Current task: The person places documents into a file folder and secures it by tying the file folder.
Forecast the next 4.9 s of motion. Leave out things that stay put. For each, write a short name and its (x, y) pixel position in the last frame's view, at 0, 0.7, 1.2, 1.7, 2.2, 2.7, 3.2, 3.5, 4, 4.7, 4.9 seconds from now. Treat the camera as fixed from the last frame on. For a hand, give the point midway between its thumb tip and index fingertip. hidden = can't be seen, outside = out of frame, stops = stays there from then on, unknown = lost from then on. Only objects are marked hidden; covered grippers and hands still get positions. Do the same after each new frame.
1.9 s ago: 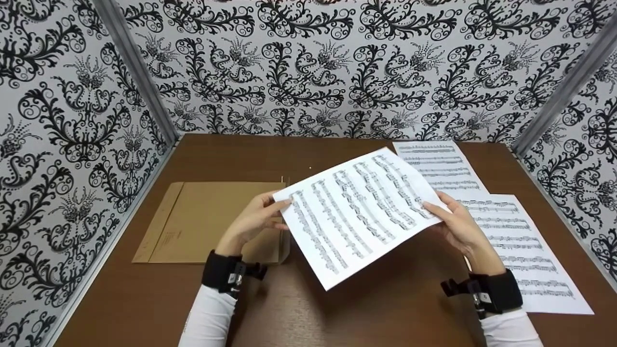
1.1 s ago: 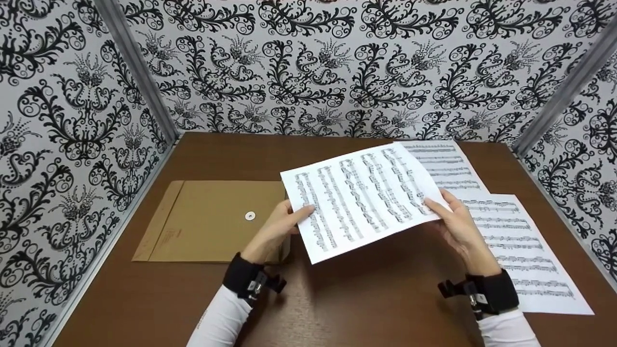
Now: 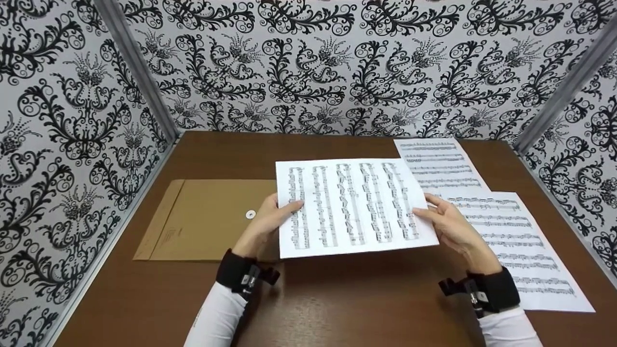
sheet of music: (351, 206) (356, 218) (358, 220) (353, 214) (351, 208) (348, 207) (343, 209) (342, 209) stops
left hand: (306, 202) (312, 210) (312, 211) (301, 205) (283, 204) (289, 209) (285, 218) (284, 218) stops
right hand: (411, 206) (409, 207) (404, 212) (396, 212) (394, 202) (390, 199) (381, 198) stops

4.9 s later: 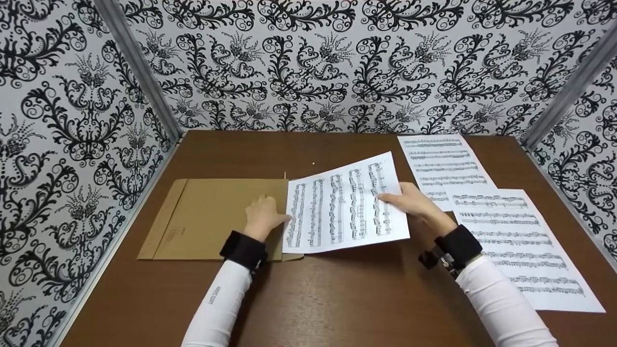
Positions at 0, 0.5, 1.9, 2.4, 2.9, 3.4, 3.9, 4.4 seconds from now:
sheet of music: (340, 208) (336, 205) (317, 209) (309, 212) (300, 213) (294, 214) stops
right hand: (379, 198) (377, 196) (359, 204) (349, 206) (338, 205) (331, 205) (335, 202) (345, 205)

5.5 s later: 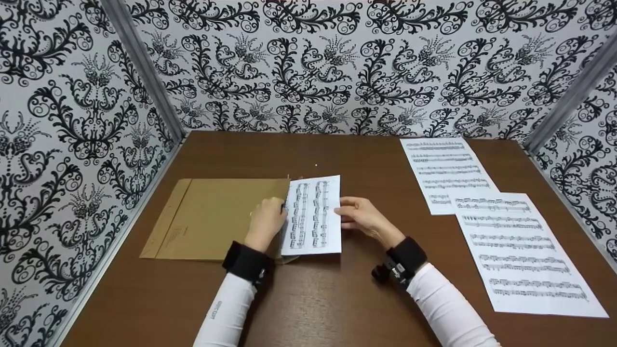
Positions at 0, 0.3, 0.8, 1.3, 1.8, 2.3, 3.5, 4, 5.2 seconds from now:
right hand: (335, 210) (329, 210) (323, 210) (315, 211) (309, 211) (307, 212) (300, 210) (296, 212) (287, 210)

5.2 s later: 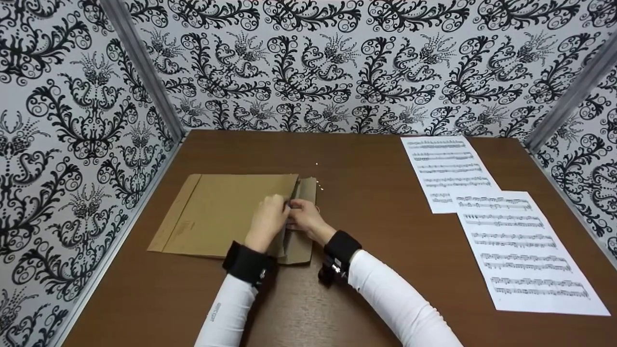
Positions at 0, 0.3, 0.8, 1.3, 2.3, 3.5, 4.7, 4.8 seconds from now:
left hand: (289, 205) (289, 206) (289, 207) (289, 209) (290, 213) (298, 217) (348, 239) (350, 243)
right hand: (288, 209) (287, 210) (286, 211) (286, 214) (301, 222) (352, 224) (508, 240) (516, 242)

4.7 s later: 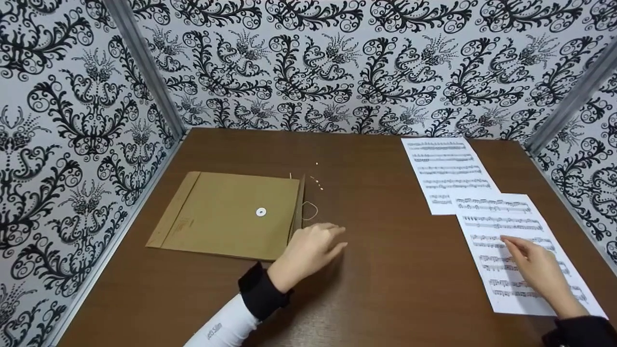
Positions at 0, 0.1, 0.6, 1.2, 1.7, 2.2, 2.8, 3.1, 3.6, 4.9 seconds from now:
sheet of music: (522, 249) (522, 249) (522, 249) (520, 248) (514, 251) (496, 254) (462, 253) (450, 253) (426, 247) (385, 239)
left hand: (346, 239) (348, 243) (356, 258) (355, 265) (352, 266) (350, 267) (348, 269) (349, 270) (348, 269) (348, 263)
right hand: (507, 242) (515, 244) (527, 256) (527, 261) (521, 266) (507, 273) (480, 279) (468, 278) (441, 273) (397, 265)

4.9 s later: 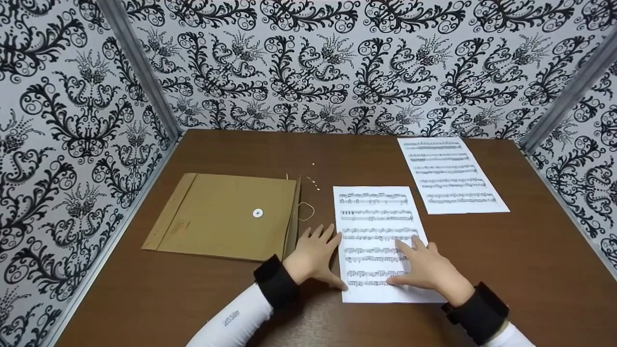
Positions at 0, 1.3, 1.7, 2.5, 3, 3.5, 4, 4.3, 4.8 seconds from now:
right hand: (394, 264) (409, 234) (412, 226) (413, 219) (413, 214) (405, 214) (407, 217) (410, 217) (410, 213)

